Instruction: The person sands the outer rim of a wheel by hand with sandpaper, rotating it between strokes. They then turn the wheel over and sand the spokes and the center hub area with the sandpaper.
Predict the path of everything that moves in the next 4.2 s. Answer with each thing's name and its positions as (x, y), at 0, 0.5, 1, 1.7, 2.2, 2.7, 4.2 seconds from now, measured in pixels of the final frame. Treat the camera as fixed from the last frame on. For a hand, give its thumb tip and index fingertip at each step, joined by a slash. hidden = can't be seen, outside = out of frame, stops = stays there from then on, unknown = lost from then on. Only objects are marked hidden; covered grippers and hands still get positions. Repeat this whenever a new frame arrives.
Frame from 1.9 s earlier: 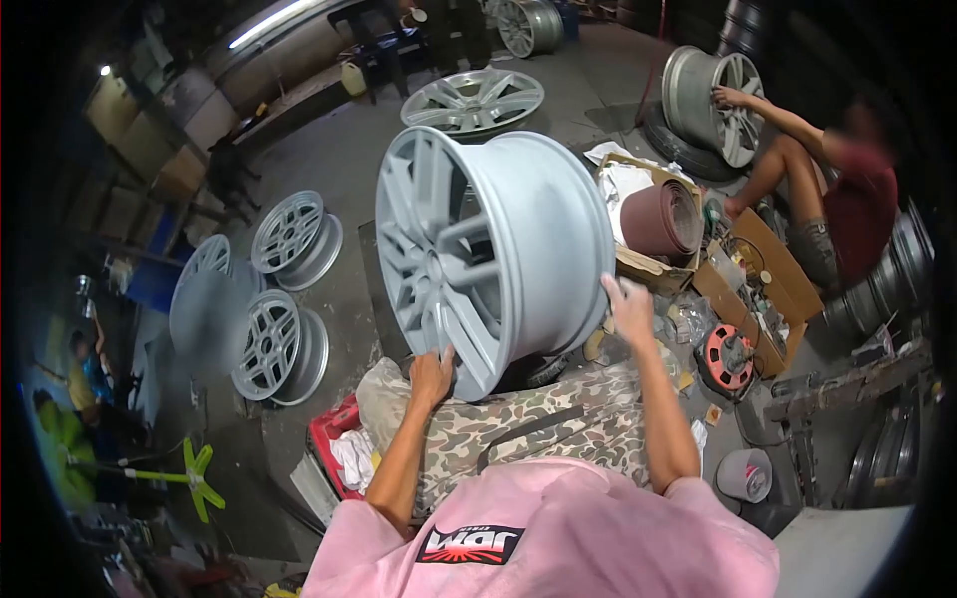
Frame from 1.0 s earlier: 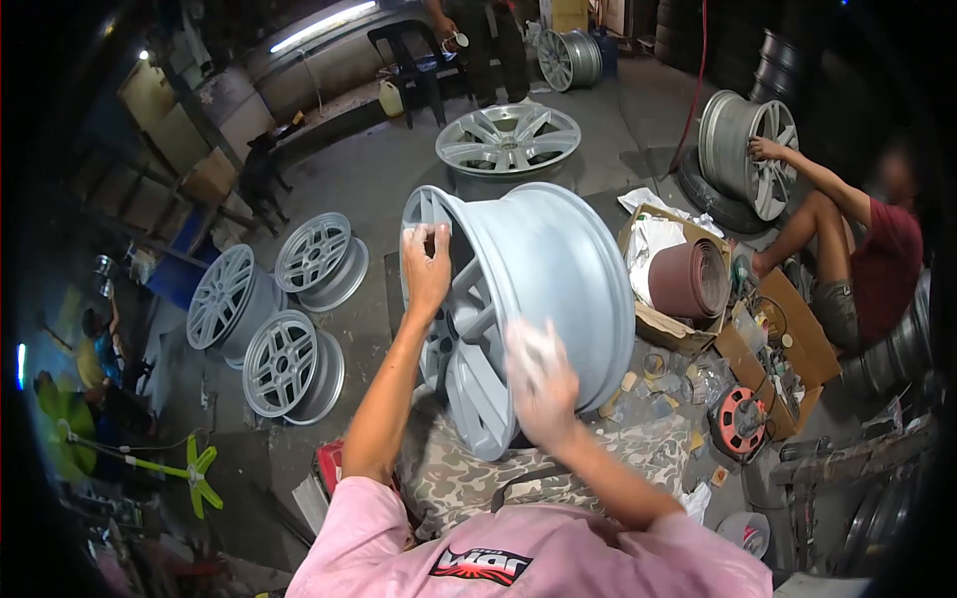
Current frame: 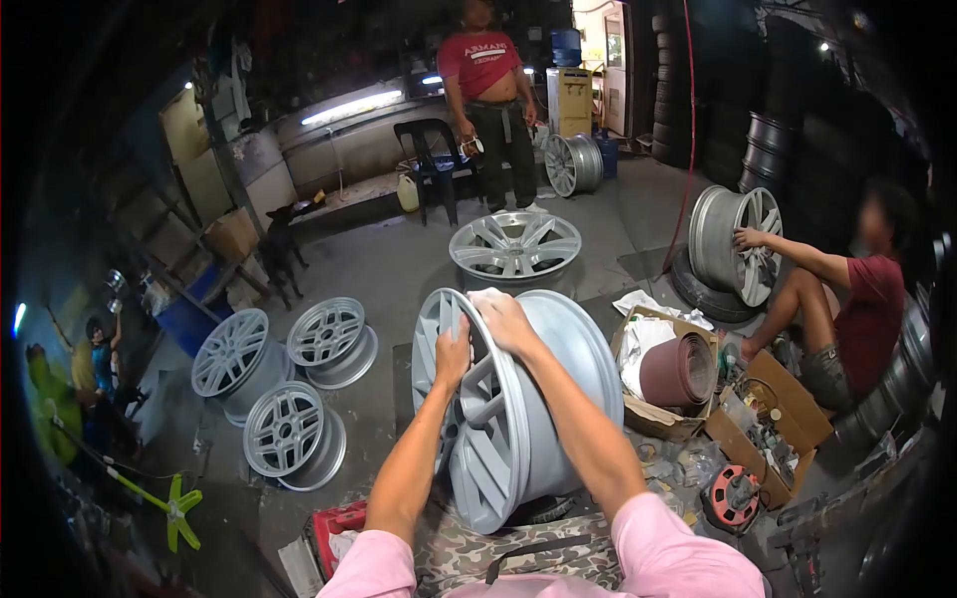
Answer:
small grey piece of sandpaper: (487, 302) (517, 336) (569, 468) (593, 449) (563, 375) (554, 302) (583, 296)
right hand: (475, 302)/(470, 299) (512, 340)/(501, 329) (561, 481)/(554, 461) (584, 459)/(581, 439) (560, 396)/(553, 371) (546, 313)/(549, 308) (610, 310)/(586, 307)

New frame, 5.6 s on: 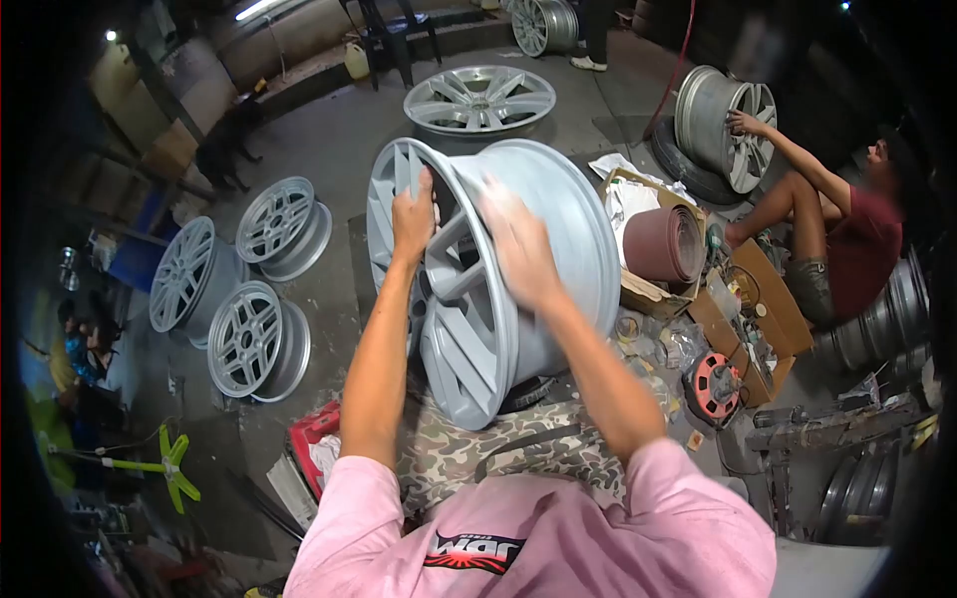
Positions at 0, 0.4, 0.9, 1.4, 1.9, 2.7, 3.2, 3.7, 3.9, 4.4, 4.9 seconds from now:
small grey piece of sandpaper: (493, 194) (637, 377) (579, 373) (625, 311) (500, 193) (543, 387) (447, 146) (517, 244) (530, 354) (455, 149) (551, 205)
left hand: (427, 169)/(435, 201) (392, 224)/(392, 221) (415, 338)/(414, 340) (433, 355)/(424, 373) (371, 253)/(381, 271) (380, 157)/(405, 167) (385, 156)/(409, 170) (388, 161)/(414, 176) (381, 163)/(404, 177) (380, 163)/(406, 188) (383, 165)/(412, 190)
right hand: (491, 209)/(479, 186) (623, 381)/(617, 367) (577, 367)/(569, 368) (622, 302)/(613, 312) (494, 205)/(482, 194) (538, 406)/(536, 379) (432, 149)/(436, 159) (514, 271)/(506, 244) (512, 370)/(510, 343) (444, 152)/(445, 161) (554, 225)/(545, 201)

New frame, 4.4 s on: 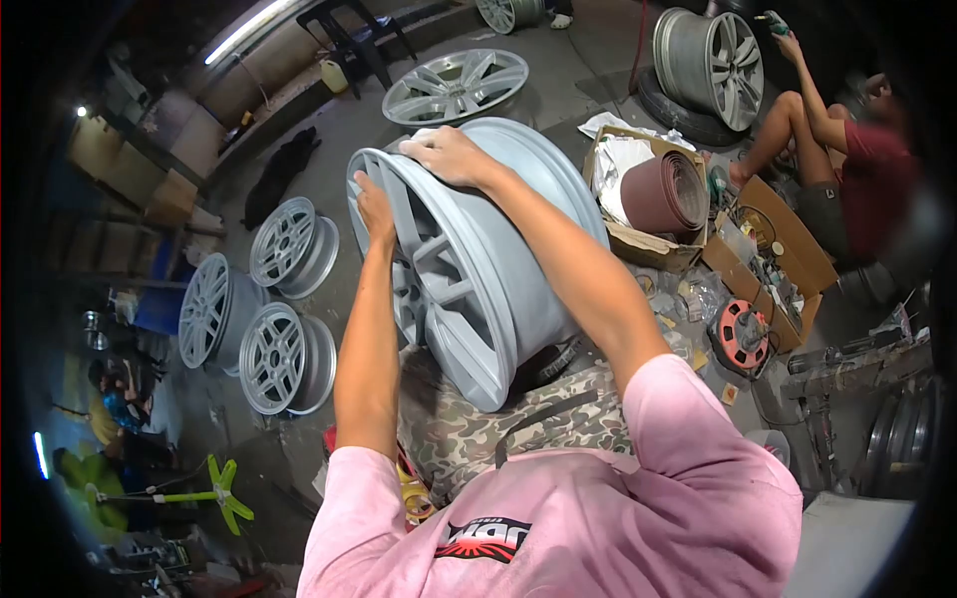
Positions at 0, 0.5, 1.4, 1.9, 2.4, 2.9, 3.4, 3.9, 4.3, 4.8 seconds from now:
small grey piece of sandpaper: (416, 142) (517, 174) (523, 187) (506, 125) (594, 350) (543, 148) (560, 168) (643, 276) (592, 360) (594, 333)
left hand: (355, 171)/(388, 188) (357, 172)/(392, 188) (355, 172)/(389, 191) (359, 170)/(387, 191) (359, 172)/(392, 190) (360, 172)/(397, 190) (359, 171)/(393, 194) (385, 279)/(384, 271) (476, 408)/(450, 373) (472, 370)/(451, 381)
right hand: (404, 148)/(410, 155) (523, 194)/(510, 172) (523, 214)/(515, 185) (502, 136)/(497, 125) (596, 366)/(597, 342) (552, 165)/(539, 145) (562, 179)/(548, 158) (639, 291)/(643, 264) (589, 361)/(593, 342) (591, 323)/(586, 330)

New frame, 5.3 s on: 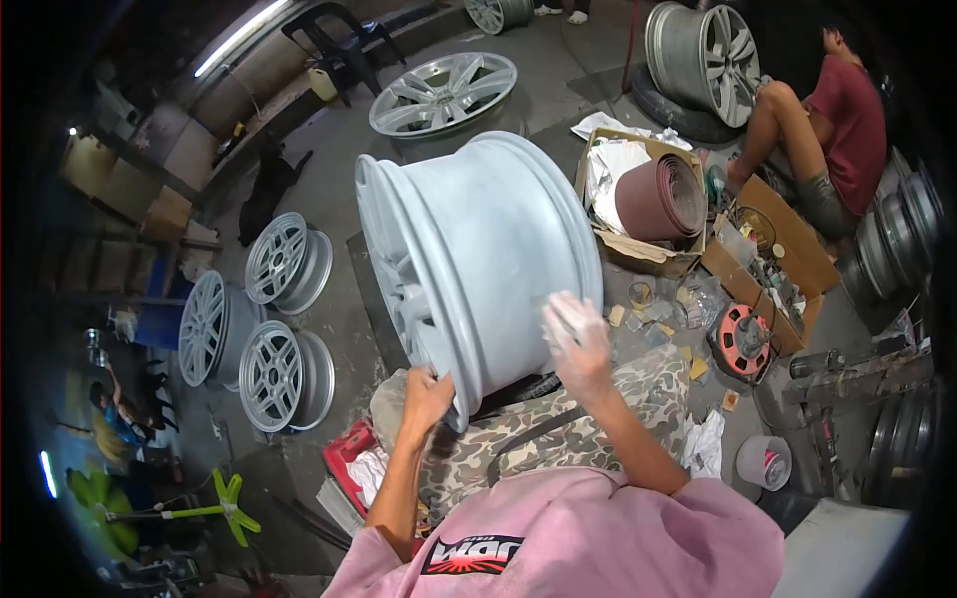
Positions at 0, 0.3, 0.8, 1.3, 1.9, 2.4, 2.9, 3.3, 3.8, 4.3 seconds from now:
small grey piece of sandpaper: (562, 314) (459, 151) (538, 280) (529, 356) (571, 245) (608, 350) (451, 149) (451, 268) (471, 310) (403, 201)
left hand: (454, 364)/(455, 386) (448, 361)/(442, 387) (367, 191)/(377, 208) (386, 212)/(421, 222) (395, 216)/(422, 238) (389, 211)/(421, 238) (382, 215)/(418, 254) (381, 219)/(415, 233) (388, 218)/(419, 223) (392, 229)/(405, 231)
right hand: (555, 331)/(547, 308) (448, 157)/(464, 161) (529, 306)/(516, 285) (521, 369)/(509, 352) (567, 272)/(565, 236) (598, 381)/(601, 351) (440, 154)/(450, 159) (446, 295)/(434, 262) (466, 334)/(456, 300) (401, 221)/(390, 202)

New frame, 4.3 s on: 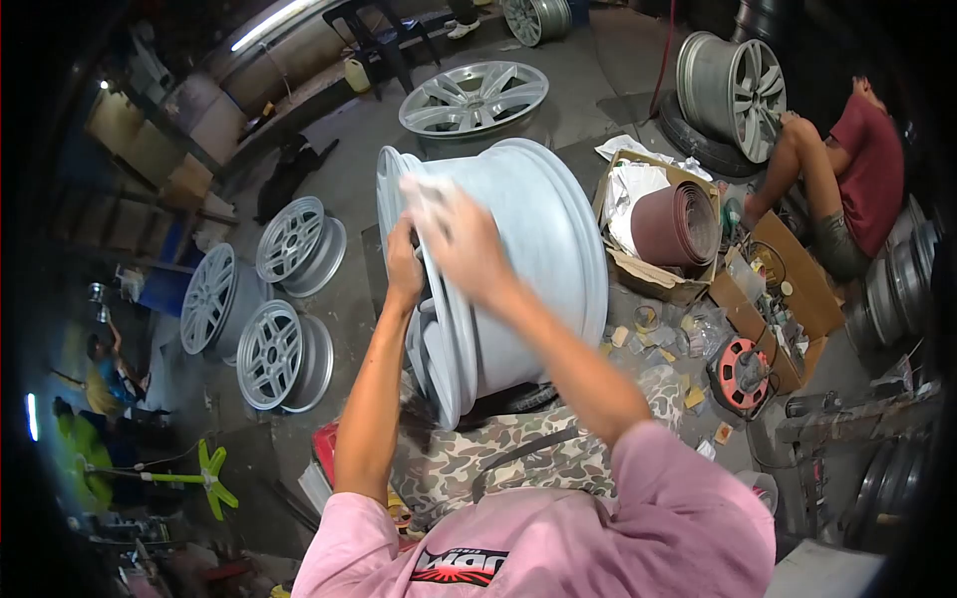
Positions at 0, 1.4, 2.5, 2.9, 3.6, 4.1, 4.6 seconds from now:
large grey primed alloy wheel: (490, 277) (504, 290) (498, 285) (500, 285) (497, 291) (497, 290) (508, 290)
small grey piece of sandpaper: (425, 194) (489, 353) (544, 321) (503, 306) (549, 182) (608, 393) (603, 341)
left hand: (410, 223)/(421, 227) (390, 288)/(404, 275) (482, 342)/(470, 346) (456, 339)/(464, 363) (448, 340)/(455, 376) (422, 348)/(449, 363) (456, 367)/(437, 391)
right hand: (420, 213)/(412, 194) (483, 384)/(476, 356) (550, 340)/(546, 314) (491, 327)/(482, 299) (545, 195)/(545, 182) (597, 415)/(603, 388) (589, 359)/(591, 332)

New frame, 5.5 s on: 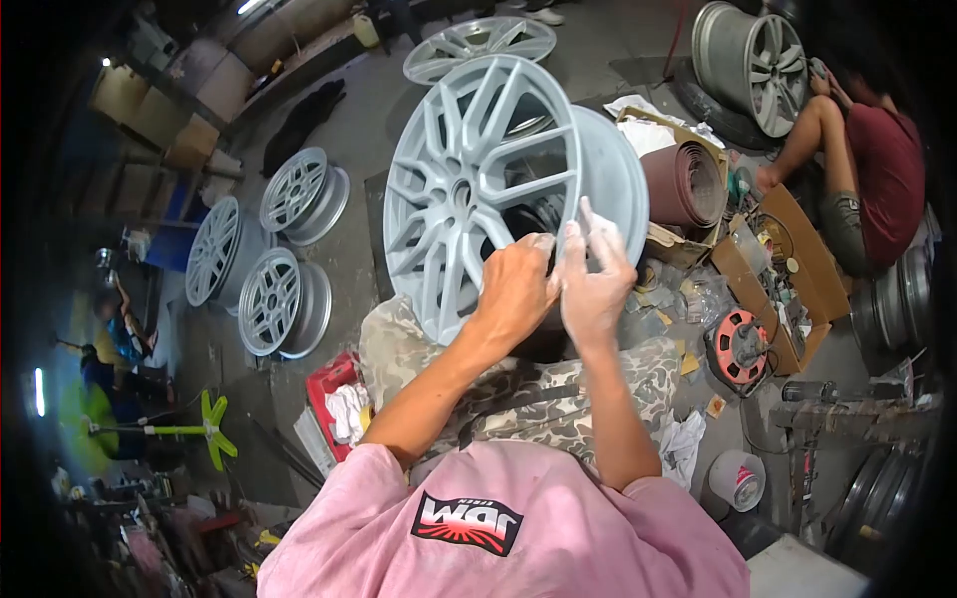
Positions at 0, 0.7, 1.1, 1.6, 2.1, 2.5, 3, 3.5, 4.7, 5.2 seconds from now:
large grey primed alloy wheel: (508, 202) (450, 207) (420, 219) (453, 213) (450, 216) (459, 208) (452, 209) (459, 229) (458, 234) (469, 235)
small grey piece of sandpaper: (589, 227) (595, 237) (543, 232) (506, 223) (626, 162) (588, 134) (564, 141) (576, 232) (536, 321) (589, 283)
left hand: (560, 263)/(545, 254) (470, 340)/(511, 351) (408, 296)/(426, 318) (399, 219)/(421, 237) (390, 239)/(398, 267) (409, 212)/(395, 234) (412, 213)/(401, 243) (431, 256)/(430, 281) (426, 256)/(429, 281) (428, 265)/(428, 281)
right hand: (575, 230)/(584, 205) (556, 229)/(564, 228) (509, 233)/(522, 227) (488, 244)/(497, 202) (604, 160)/(611, 158) (574, 136)/(587, 134) (555, 142)/(562, 139) (568, 235)/(574, 234) (531, 339)/(521, 318) (583, 298)/(579, 275)

